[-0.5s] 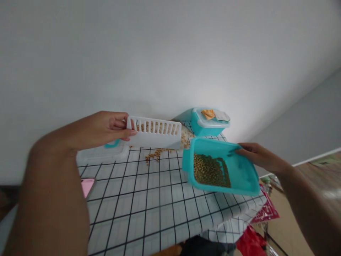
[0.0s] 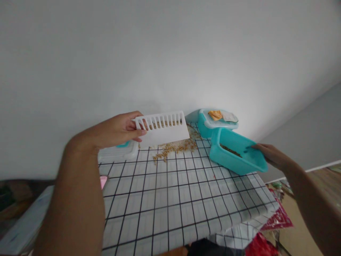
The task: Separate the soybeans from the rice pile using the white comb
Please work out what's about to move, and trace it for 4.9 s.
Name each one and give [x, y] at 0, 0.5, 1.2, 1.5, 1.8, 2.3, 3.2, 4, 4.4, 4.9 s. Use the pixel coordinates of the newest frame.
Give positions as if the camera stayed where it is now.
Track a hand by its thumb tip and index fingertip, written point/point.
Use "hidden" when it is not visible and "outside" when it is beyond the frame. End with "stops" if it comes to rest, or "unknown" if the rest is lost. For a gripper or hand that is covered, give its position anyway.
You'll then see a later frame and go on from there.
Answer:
white slotted plastic comb: [162, 129] [164, 139] [167, 154] [173, 157] [171, 173] [170, 176] [172, 185] [188, 171] [198, 178] [199, 180]
right hand: [253, 144]/[247, 149] [250, 139]/[245, 143] [185, 158]/[182, 149] [180, 166]/[181, 169] [176, 178]/[177, 184] [175, 175]/[174, 179] [176, 187]/[175, 190] [200, 181]/[200, 187] [206, 177]/[204, 178] [206, 175]/[205, 180]

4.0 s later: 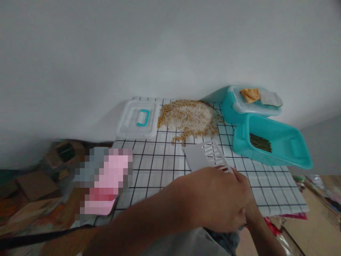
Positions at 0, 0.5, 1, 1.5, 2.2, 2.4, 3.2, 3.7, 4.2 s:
white slotted plastic comb: [207, 158] [217, 167] [218, 168] [232, 174] [187, 179] [192, 173] [170, 166] [165, 165] [168, 169]
left hand: [245, 212]/[233, 211] [171, 176]/[175, 165] [166, 178]/[172, 164] [166, 178]/[170, 161] [169, 205]/[175, 191] [174, 194]/[180, 183] [151, 164]/[162, 158] [146, 159]/[161, 154] [155, 161]/[164, 155]
right hand: [221, 172]/[218, 176] [228, 168]/[223, 167] [228, 165]/[223, 168] [238, 182]/[235, 173] [200, 195]/[188, 182] [207, 186]/[193, 176] [168, 185]/[160, 172] [159, 182]/[154, 168] [171, 184]/[166, 171]

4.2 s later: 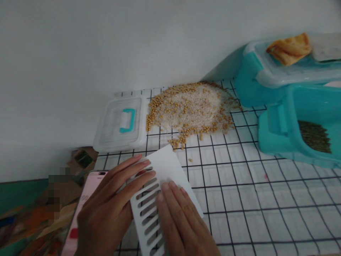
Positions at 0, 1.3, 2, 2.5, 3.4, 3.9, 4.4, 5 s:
white slotted plastic comb: [163, 196] [179, 200] [199, 203] [206, 205] [265, 238] outside [294, 231] [294, 224]
left hand: [142, 185]/[154, 175] [154, 187]/[170, 177] [165, 200]/[182, 193] [167, 208]/[186, 199] unknown
right hand: [168, 223]/[159, 200] [189, 228]/[176, 203] [220, 235]/[205, 215] [231, 234]/[211, 212] unknown

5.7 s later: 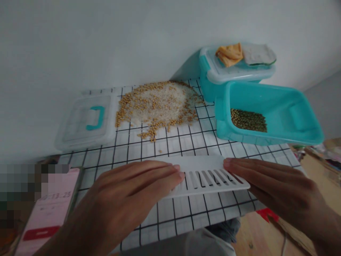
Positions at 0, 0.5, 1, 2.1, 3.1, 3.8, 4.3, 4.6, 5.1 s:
white slotted plastic comb: [198, 175] [193, 164] [200, 141] [196, 137] [214, 121] [204, 114] [98, 141] [113, 130] [138, 128]
open teal bin with soybeans: [268, 114] [268, 114] [268, 114] [285, 114] outside [302, 128] [275, 127] [262, 117] [264, 123]
left hand: [153, 187]/[179, 177] [156, 175]/[176, 163] [173, 147]/[172, 137] [184, 136]/[183, 130] [206, 120]/[203, 114] [176, 116]/[177, 100] [54, 160]/[64, 140] [88, 148]/[85, 136] [115, 133]/[114, 123]
right hand: [249, 182]/[232, 170] [238, 173]/[222, 161] [232, 150]/[230, 146] [272, 134]/[266, 120] outside [284, 149]/[274, 133] [257, 154]/[245, 142] [243, 145]/[235, 135] [168, 130]/[156, 115]

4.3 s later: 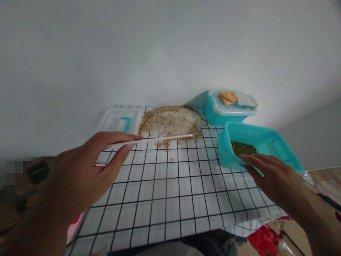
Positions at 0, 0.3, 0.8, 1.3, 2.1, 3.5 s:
white slotted plastic comb: [148, 141] [152, 136] [168, 137] [170, 137] [166, 142] [169, 151]
open teal bin with soybeans: [258, 148] [249, 140] stops
left hand: [127, 148]/[131, 137] [136, 145]/[135, 138] [153, 138]/[152, 131] [157, 137]/[157, 133] [156, 143]/[156, 139] [161, 154]/[163, 149]
right hand: [247, 166]/[239, 157] [237, 160]/[231, 152] [188, 140]/[181, 130] [185, 136]/[179, 134] [185, 141]/[180, 138] [192, 154]/[185, 148]

